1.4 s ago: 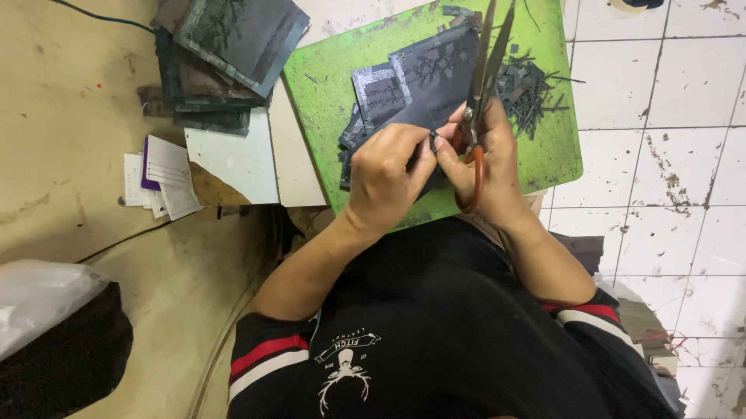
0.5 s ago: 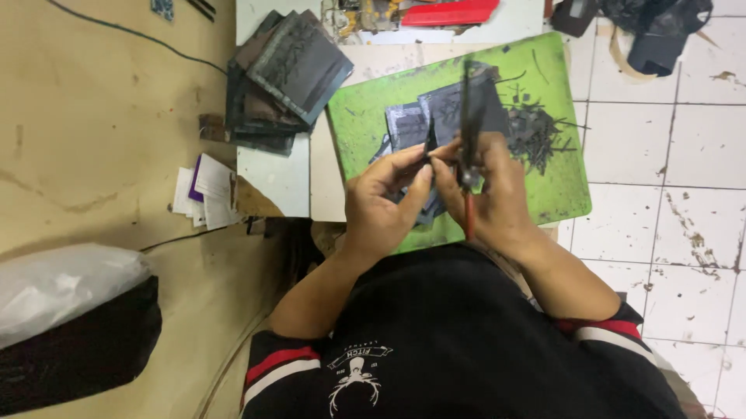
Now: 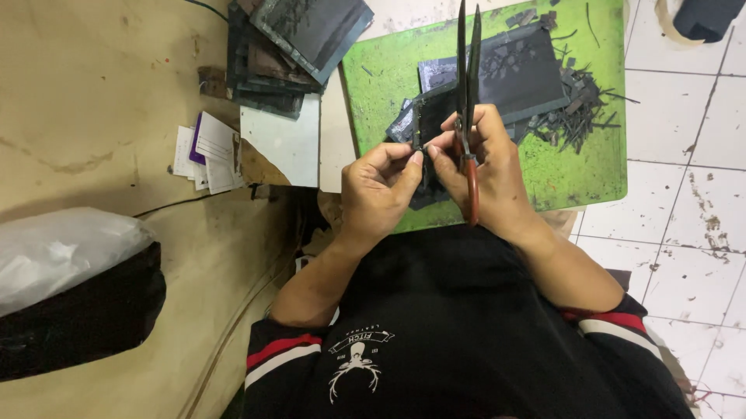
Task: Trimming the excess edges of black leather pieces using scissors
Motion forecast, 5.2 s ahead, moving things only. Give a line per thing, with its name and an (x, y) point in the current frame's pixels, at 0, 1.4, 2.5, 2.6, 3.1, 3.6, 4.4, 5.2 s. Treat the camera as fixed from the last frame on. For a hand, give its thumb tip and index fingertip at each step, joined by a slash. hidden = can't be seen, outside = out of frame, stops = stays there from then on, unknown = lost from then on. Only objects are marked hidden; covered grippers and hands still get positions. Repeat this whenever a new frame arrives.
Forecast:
large scissors with red-brown handles: (465, 134) (459, 126) (470, 133) (469, 135) (453, 145) (461, 143) stops
left hand: (418, 157)/(417, 149) (416, 159)/(417, 144) (420, 152)/(431, 149) (419, 153)/(430, 150) (421, 156)/(430, 153) (417, 158)/(422, 154) (420, 156)/(432, 151) (425, 155)/(435, 147)

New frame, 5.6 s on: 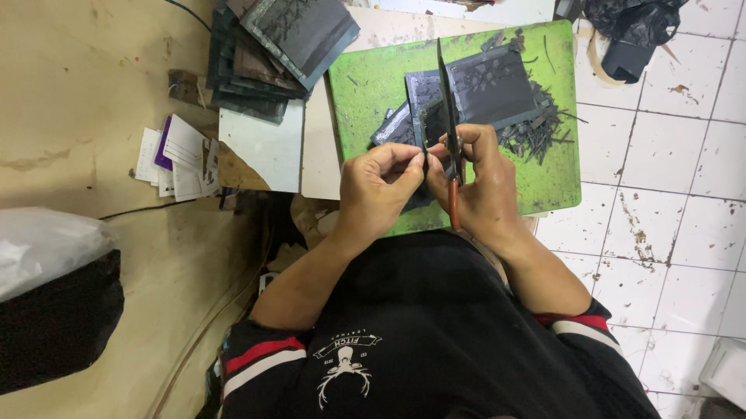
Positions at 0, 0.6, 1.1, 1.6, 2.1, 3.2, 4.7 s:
large scissors with red-brown handles: (452, 151) (473, 136) (454, 139) (475, 131) (478, 155) (449, 151) (449, 140)
black leather piece with grey edges: (432, 130) (436, 125) (431, 123) (434, 122) (417, 130) (416, 128) (422, 122)
left hand: (420, 159)/(423, 152) (416, 158)/(421, 152) (419, 153)/(423, 152) (415, 149)/(421, 152) (371, 140)/(378, 143) (407, 166)/(402, 148) (410, 156)/(410, 149)
right hand: (434, 157)/(448, 141) (435, 152)/(457, 131) (429, 151)/(447, 133) (435, 144)/(458, 125) (444, 173)/(458, 155) (416, 167)/(434, 145) (421, 153)/(437, 134)

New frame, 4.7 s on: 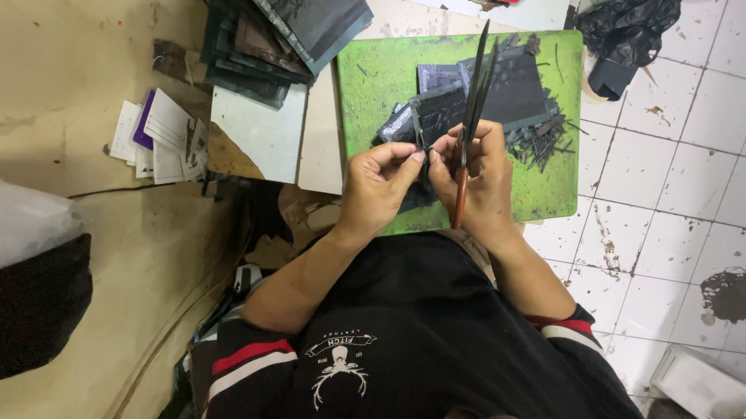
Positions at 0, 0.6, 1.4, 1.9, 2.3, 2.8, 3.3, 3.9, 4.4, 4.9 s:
large scissors with red-brown handles: (466, 142) (459, 144) (463, 189) (443, 225) (441, 226) (443, 226) (441, 218) (442, 214) (443, 214) (450, 213)
black leather piece with grey edges: (437, 121) (435, 123) (428, 112) (446, 112) (447, 110) (447, 112) (452, 114) (452, 115) (460, 115) (461, 115)
left hand: (420, 156)/(420, 149) (421, 151)/(422, 151) (385, 126)/(393, 124) (393, 135)/(397, 130) (394, 132)/(398, 128) (395, 134)/(399, 130) (401, 137)/(405, 133) (406, 135)/(410, 134) (408, 138)/(413, 135) (406, 143)/(410, 142)
right hand: (435, 154)/(454, 135) (430, 150)/(449, 133) (481, 195)/(442, 193) (481, 227)/(428, 240) (477, 229)/(425, 243) (484, 231)/(429, 245) (474, 226)/(423, 234) (482, 215)/(427, 229) (481, 220)/(424, 227) (491, 222)/(434, 232)

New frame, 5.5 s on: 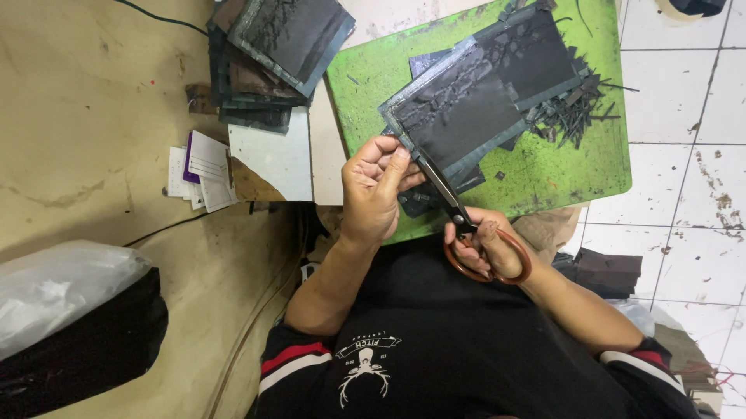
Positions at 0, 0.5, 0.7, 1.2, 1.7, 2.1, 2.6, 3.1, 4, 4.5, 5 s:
large scissors with red-brown handles: (457, 215) (457, 214) (456, 212) (458, 209) (461, 207) (461, 207) (458, 207) (458, 207) (474, 208) (472, 210) (465, 209)
black leather piece with grey edges: (452, 111) (455, 112) (460, 115) (461, 107) (464, 106) (465, 106) (469, 110) (471, 112) (457, 117) (458, 119) (470, 118)
left hand: (400, 151)/(406, 146) (406, 148)/(415, 146) (409, 150)/(418, 148) (409, 150)/(418, 148) (411, 149)/(418, 145) (411, 145)/(420, 141) (416, 148)/(427, 146) (417, 148)/(428, 144) (426, 147)/(433, 148) stops
right hand: (492, 218)/(448, 240) (499, 210)/(442, 235) (496, 208)/(439, 230) (497, 207)/(444, 230) (484, 208)/(448, 232) (483, 203)/(449, 231) (484, 205)/(443, 231) (474, 205)/(444, 231) (518, 191)/(467, 237) (514, 195)/(461, 239) (491, 204)/(453, 234)

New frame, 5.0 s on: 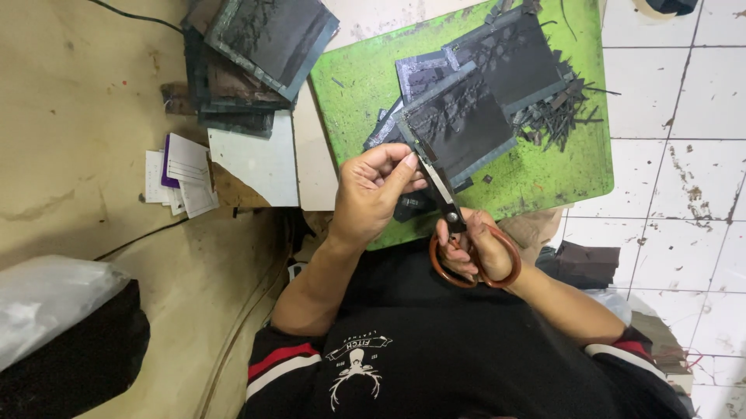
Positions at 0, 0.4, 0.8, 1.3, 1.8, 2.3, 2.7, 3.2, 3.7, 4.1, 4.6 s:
large scissors with red-brown handles: (452, 214) (464, 211) (471, 214) (463, 213) (479, 213) (467, 213) (465, 208) (463, 212) (454, 218) (449, 223) (442, 221)
black leather piece with grey edges: (456, 123) (447, 124) (442, 129) stops
left hand: (414, 157)/(420, 155) (411, 153)/(416, 152) (402, 154)/(408, 153) (394, 152)/(401, 150) (389, 147)/(395, 144) (384, 148)/(388, 140) (393, 141)/(393, 138) (399, 151)/(398, 141) stops
right hand: (477, 209)/(440, 239) (510, 196)/(454, 242) (512, 202)/(457, 241) (494, 201)/(447, 235) (521, 205)/(461, 236) (497, 202)/(449, 232) (486, 201)/(447, 227) (481, 207)/(445, 231) (475, 215)/(438, 239) (475, 219)/(436, 245) (469, 212)/(427, 242)

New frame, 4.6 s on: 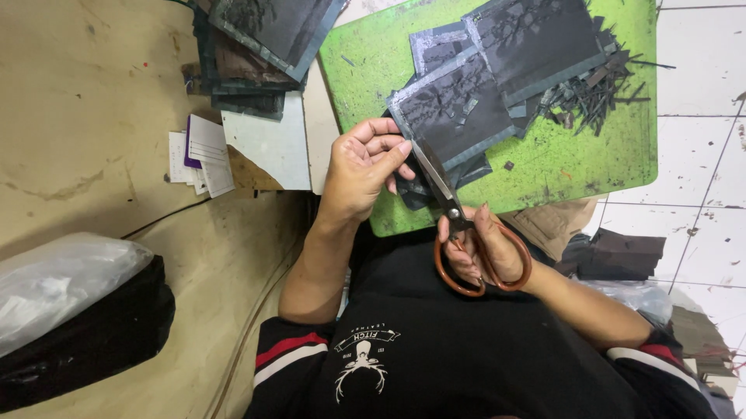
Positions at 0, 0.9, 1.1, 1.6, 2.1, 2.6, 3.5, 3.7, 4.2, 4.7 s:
large scissors with red-brown handles: (453, 213) (455, 211) (455, 211) (457, 210) (477, 207) (476, 209) (450, 214) (449, 214) (450, 212) (482, 199)
left hand: (409, 145)/(403, 129) (409, 146)/(402, 129) (411, 146)/(404, 127) (414, 149)/(408, 129) (412, 145)/(411, 130) (414, 152)/(421, 133) (404, 152)/(402, 130) stops
right hand: (483, 205)/(438, 234) (470, 210)/(444, 239) (469, 209)/(446, 240) (474, 206)/(448, 238) (514, 200)/(462, 230) (509, 199)/(461, 230) (484, 205)/(437, 236) (483, 203)/(435, 237) (473, 206)/(439, 237) (509, 195)/(464, 221)

